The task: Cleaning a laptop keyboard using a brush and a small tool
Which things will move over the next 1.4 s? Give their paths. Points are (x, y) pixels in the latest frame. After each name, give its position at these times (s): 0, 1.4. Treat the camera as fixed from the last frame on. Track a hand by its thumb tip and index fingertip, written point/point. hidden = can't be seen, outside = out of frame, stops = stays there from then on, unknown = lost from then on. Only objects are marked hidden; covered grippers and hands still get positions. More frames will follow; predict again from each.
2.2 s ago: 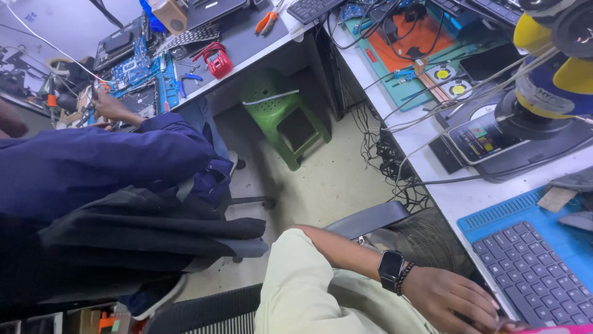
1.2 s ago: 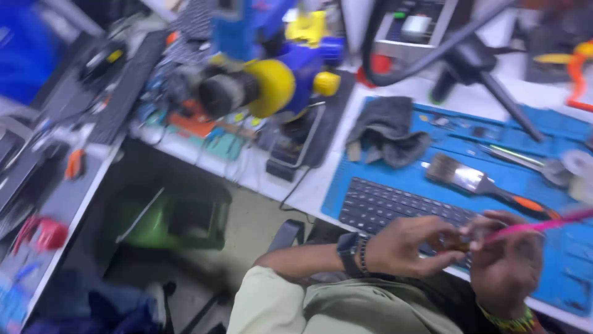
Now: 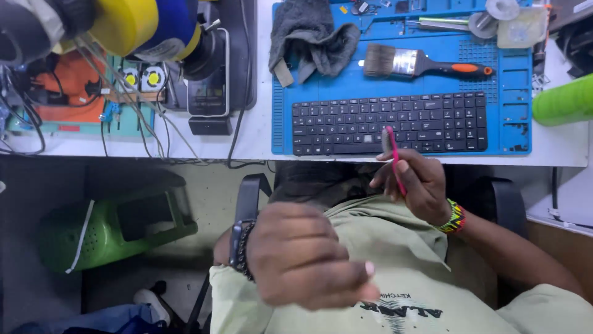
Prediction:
black laptop keyboard: (389, 124) (403, 124)
pink toothbrush: (397, 165) (430, 76)
left hand: (380, 297)/(366, 269) (346, 154)/(327, 96)
right hand: (399, 165)/(379, 159) (469, 94)/(479, 66)

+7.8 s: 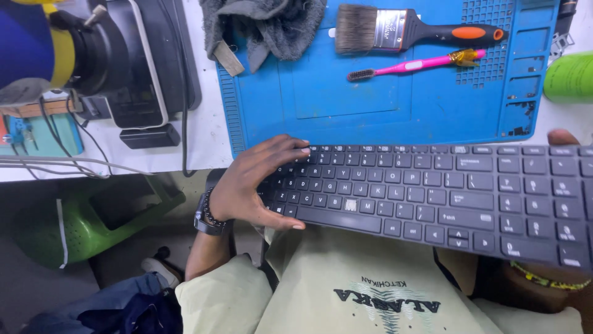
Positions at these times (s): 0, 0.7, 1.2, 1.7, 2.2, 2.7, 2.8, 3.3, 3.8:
black laptop keyboard: (408, 193) (364, 131) (357, 133) stops
paintbrush with black and orange handle: (415, 31) (415, 31) (413, 37) (398, 128) (417, 117) (405, 113) (407, 110) (419, 110) (406, 128)
left hand: (303, 230)/(307, 153) (306, 175)/(303, 127) (312, 174)/(309, 121) (317, 174)/(307, 120) (336, 175)/(312, 107) (330, 170)/(310, 109) (330, 169)/(310, 109) (325, 168)/(311, 113) (325, 168)/(311, 113)

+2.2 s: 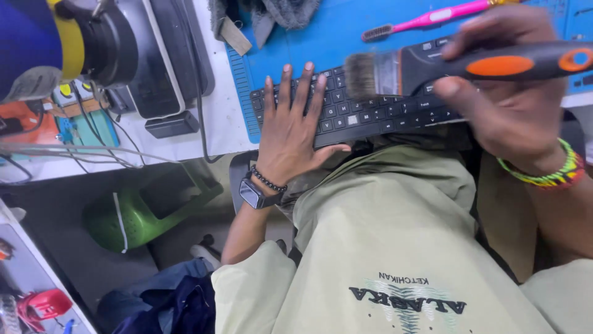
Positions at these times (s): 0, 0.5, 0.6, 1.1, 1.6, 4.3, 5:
black laptop keyboard: (375, 95) (373, 98) (377, 98) (376, 97) (377, 99) (390, 106) (381, 114)
pink toothbrush: (437, 16) (437, 16) (437, 16) (437, 16) (437, 16) (437, 16) outside
paintbrush with black and orange handle: (440, 67) (424, 67) (425, 61) (438, 58) (423, 82) (458, 32) (378, 31)
left hand: (355, 149)/(324, 76) (349, 145)/(321, 78) (348, 143)/(322, 78) (344, 142)/(322, 82) (343, 142)/(322, 82) (344, 155)/(327, 86) (350, 157)/(344, 89)
right hand: (443, 73)/(475, 32) (427, 71)/(438, 64) (418, 70)/(433, 67) (428, 70)/(443, 63) (410, 89)/(428, 84) outside outside

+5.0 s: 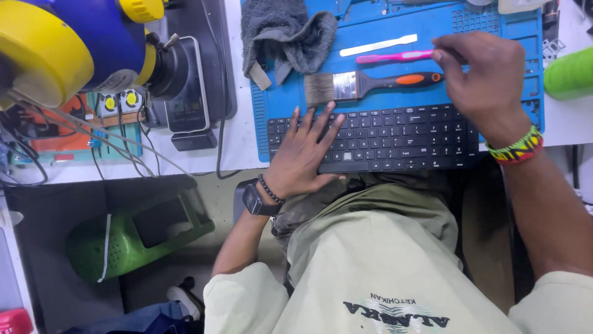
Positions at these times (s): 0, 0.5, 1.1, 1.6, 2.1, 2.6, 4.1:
black laptop keyboard: (372, 140) (370, 131) (371, 122) (366, 122) stops
pink toothbrush: (412, 56) (412, 88) (377, 156) (372, 156) (370, 150) (370, 154) (354, 167)
left hand: (346, 177)/(343, 117) (361, 168)/(344, 98) (376, 162)/(343, 103) (359, 170)/(338, 103) stops
right hand: (436, 50)/(434, 45) (415, 102)/(422, 93) (393, 184)/(385, 159) (389, 196)/(380, 163) (384, 188)/(379, 154) (386, 188)/(379, 156) (363, 183)/(357, 157)

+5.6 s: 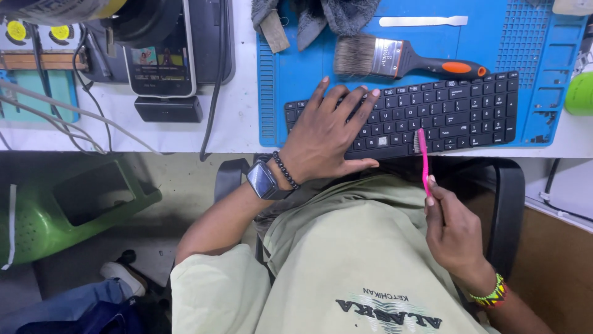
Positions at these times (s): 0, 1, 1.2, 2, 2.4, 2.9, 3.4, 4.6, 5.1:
pink toothbrush: (426, 176) (425, 172) (436, 188) (425, 182) (420, 181) (453, 159) (436, 179) (429, 177) (411, 178)
right hand: (431, 202)/(430, 187) (431, 197)/(428, 182) (446, 216)/(442, 195) (429, 216)/(427, 185) (424, 214)/(420, 185) (465, 184)/(460, 160) (438, 205)/(442, 197) (436, 200)/(437, 194) (421, 201)/(419, 185)

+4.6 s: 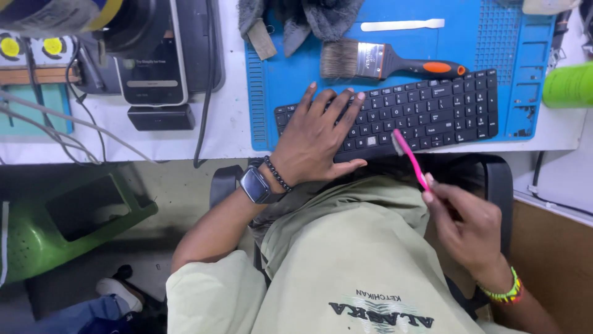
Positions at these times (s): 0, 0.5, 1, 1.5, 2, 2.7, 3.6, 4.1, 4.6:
pink toothbrush: (420, 174) (402, 176) (407, 177) (412, 156) (409, 166) (399, 192) (419, 180) (417, 168) (426, 179)
right hand: (427, 196)/(428, 191) (413, 198)/(410, 182) (418, 194)/(412, 182) (424, 174)/(419, 159) (418, 179)/(417, 171) (411, 210)/(407, 201) (426, 204)/(424, 197) (424, 190)/(421, 181) (436, 209)/(434, 191)

